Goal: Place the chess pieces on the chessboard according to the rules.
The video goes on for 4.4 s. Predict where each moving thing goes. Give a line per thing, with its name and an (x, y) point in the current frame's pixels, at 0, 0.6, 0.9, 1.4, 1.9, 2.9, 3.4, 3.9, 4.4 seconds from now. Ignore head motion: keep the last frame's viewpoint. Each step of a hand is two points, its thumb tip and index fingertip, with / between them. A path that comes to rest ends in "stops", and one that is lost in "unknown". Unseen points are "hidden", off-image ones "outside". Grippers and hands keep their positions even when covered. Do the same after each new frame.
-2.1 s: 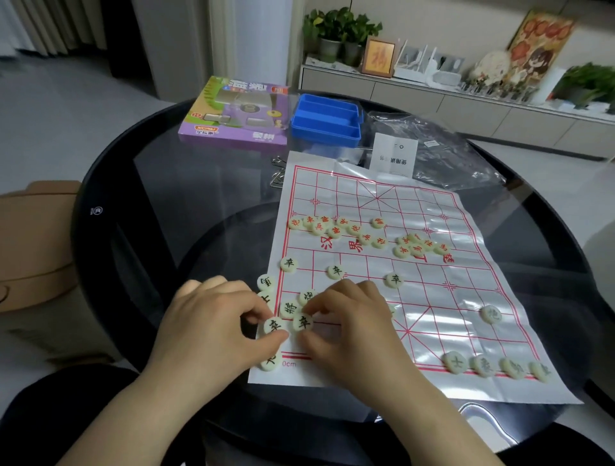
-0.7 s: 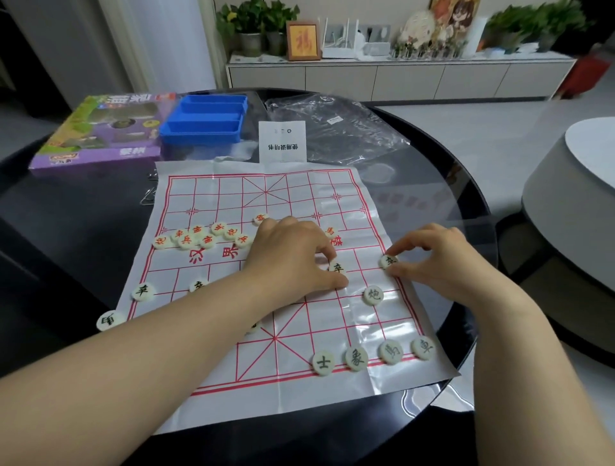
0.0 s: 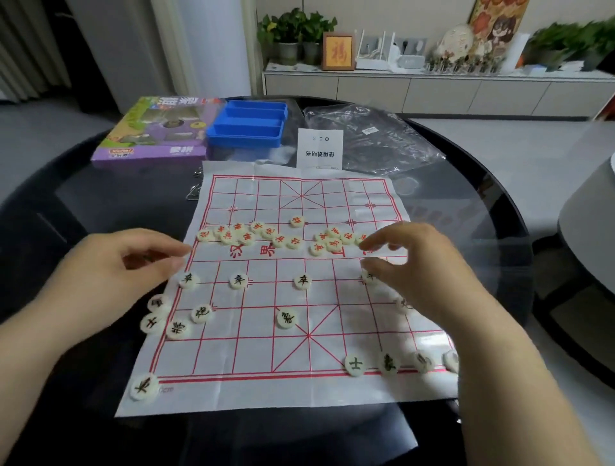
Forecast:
black general chess piece: (178, 329) (178, 329) (178, 329) (178, 329) (178, 329) (174, 330) (295, 338) (313, 364) hidden
black advisor chess piece: (152, 323) (152, 323) (152, 323) (152, 323) (152, 323) (151, 322) (150, 337) (187, 368) (258, 377)
left hand: (188, 259)/(207, 254) (254, 269)/(261, 245) (258, 270)/(269, 244) (158, 292)/(177, 278) (168, 329)/(158, 309) (154, 317)/(157, 283) (158, 337)/(152, 310) (204, 367)/(190, 336) (272, 364)/(260, 349)
right hand: (357, 254)/(349, 237) (295, 270)/(283, 257) (294, 267)/(283, 255) (276, 268)/(261, 247) (187, 301)/(179, 265) (160, 352)/(166, 337) (277, 353)/(290, 335) (302, 375)/(313, 345) (291, 348)/(296, 327)

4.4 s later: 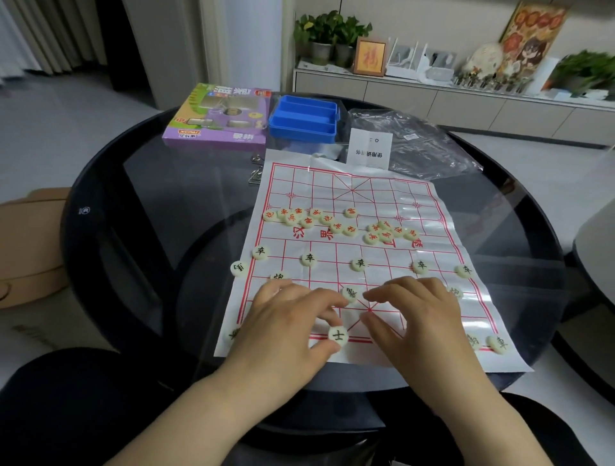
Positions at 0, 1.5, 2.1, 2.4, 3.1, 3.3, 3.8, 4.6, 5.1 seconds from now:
black horse chess piece: (238, 268) (312, 336) (318, 331) (317, 330) (317, 330) (317, 330) (317, 331) (311, 332) (311, 332)
black elephant chess piece: (351, 293) (351, 293) (351, 293) (352, 292) (289, 327) (272, 334) (271, 332) stops
left hand: (350, 327)/(354, 309) (333, 348)/(306, 344) (335, 337)/(318, 339) (332, 344)/(307, 319) (247, 348)/(268, 291) (247, 341)/(268, 302) (263, 350)/(268, 311) (283, 341)/(287, 287) (283, 343)/(287, 286)
right hand: (361, 317)/(364, 300) (350, 286)/(349, 278) (369, 274)/(361, 258) (348, 276)/(334, 253) (277, 330)/(284, 328) (264, 340)/(274, 338) (314, 330)/(321, 303) (352, 324)/(343, 294) (333, 330)/(327, 301)

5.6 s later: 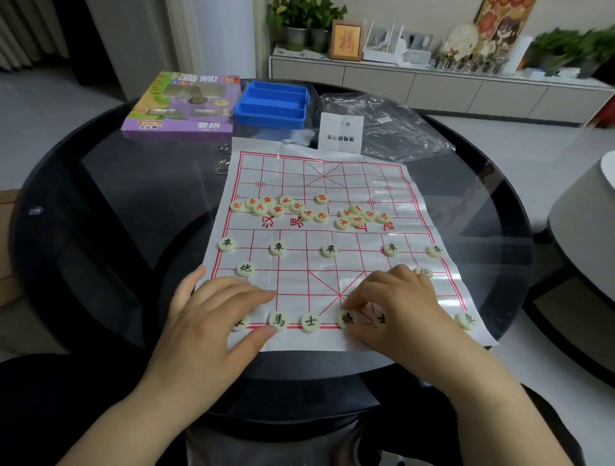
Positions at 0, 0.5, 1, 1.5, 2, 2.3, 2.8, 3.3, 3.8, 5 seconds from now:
red soldier chess piece: hidden hidden hidden hidden hidden (354, 208) (343, 207) (285, 169) hidden (235, 191)
left hand: (281, 312)/(280, 288) (288, 318)/(282, 298) (291, 324)/(281, 305) (292, 334)/(296, 297) (225, 214)/(236, 206) (239, 198)/(244, 173) (243, 195)/(248, 171) (232, 184)/(242, 162) (236, 198)/(237, 151) (237, 183)/(247, 181)
right hand: (338, 305)/(327, 281) (423, 310)/(424, 295) (391, 308)/(390, 289) (446, 289)/(441, 276) (366, 218)/(356, 210) (342, 220)/(333, 203) (331, 222)/(318, 210) (274, 168)/(279, 166) (221, 191)/(240, 190) (256, 219)/(258, 204)

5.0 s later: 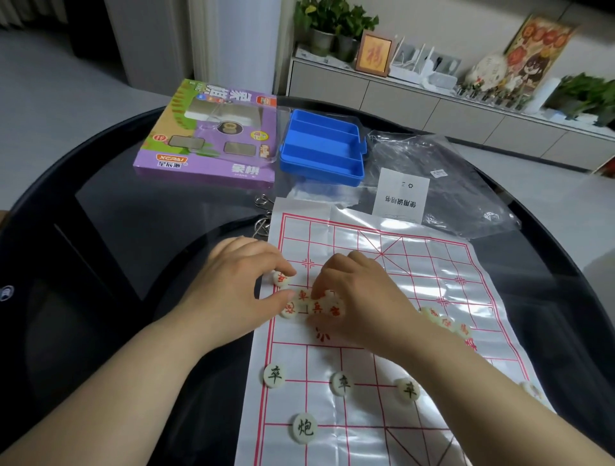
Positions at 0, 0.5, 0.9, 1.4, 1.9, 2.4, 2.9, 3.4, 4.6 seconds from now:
red soldier chess piece: (318, 308) (331, 281) hidden hidden hidden hidden hidden hidden hidden
red cannon chess piece: (288, 308) (288, 308) (289, 308) (287, 296) (310, 262) stops
left hand: (301, 293)/(302, 270) (316, 319)/(309, 292) (301, 321)/(295, 299) (305, 308)/(280, 301) (332, 258)/(307, 249) (323, 260)/(321, 241) (296, 296)/(297, 275) (297, 294)/(296, 293) (294, 291)/(295, 285)
right hand: (306, 320)/(309, 296) (332, 276)/(314, 266) (332, 289)/(313, 262) (336, 284)/(313, 265) (349, 278)/(329, 260) (343, 274)/(325, 262) (329, 279)/(321, 268) (312, 293)/(340, 284) (311, 295)/(320, 274)

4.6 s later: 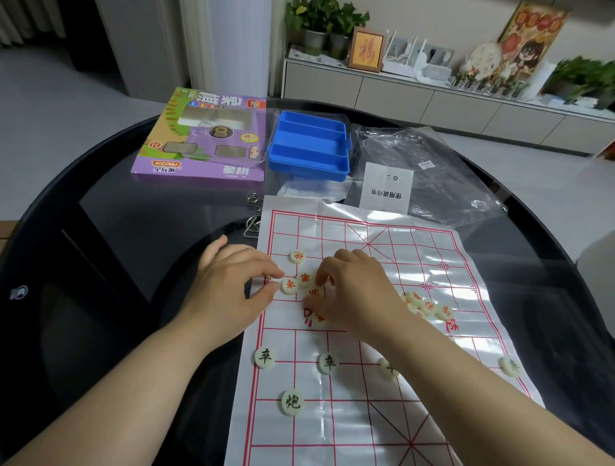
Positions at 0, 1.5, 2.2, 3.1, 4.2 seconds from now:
red general chess piece: hidden hidden (397, 326) (396, 328) (363, 234)
left hand: (280, 280)/(284, 275) (340, 267)/(347, 238) (306, 284)/(309, 264) (294, 276)/(300, 255) (289, 260)/(281, 229)
right hand: (298, 284)/(308, 264) (376, 284)/(368, 256) (384, 322)/(373, 300) (382, 326)/(376, 299) (360, 234)/(351, 228)

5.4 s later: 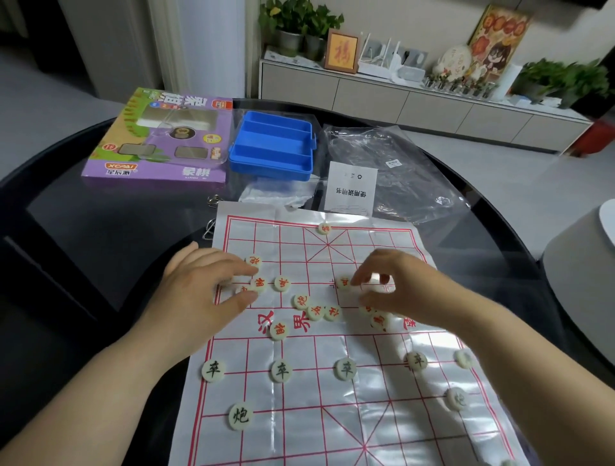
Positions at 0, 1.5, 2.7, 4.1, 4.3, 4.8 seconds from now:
red advisor chess piece: (332, 313) (349, 228) stops
red elephant chess piece: (279, 331) (280, 315) (308, 248) (377, 236) stops
left hand: (268, 283)/(265, 258) (304, 304)/(306, 282) (304, 240)/(319, 229) (284, 259)/(296, 235) (286, 257)/(296, 232) (317, 292)/(326, 275)
right hand: (350, 293)/(339, 279) (345, 229)/(342, 217) (362, 220)/(353, 211) (370, 235)/(372, 231) (364, 234)/(368, 229) (394, 292)/(383, 282)

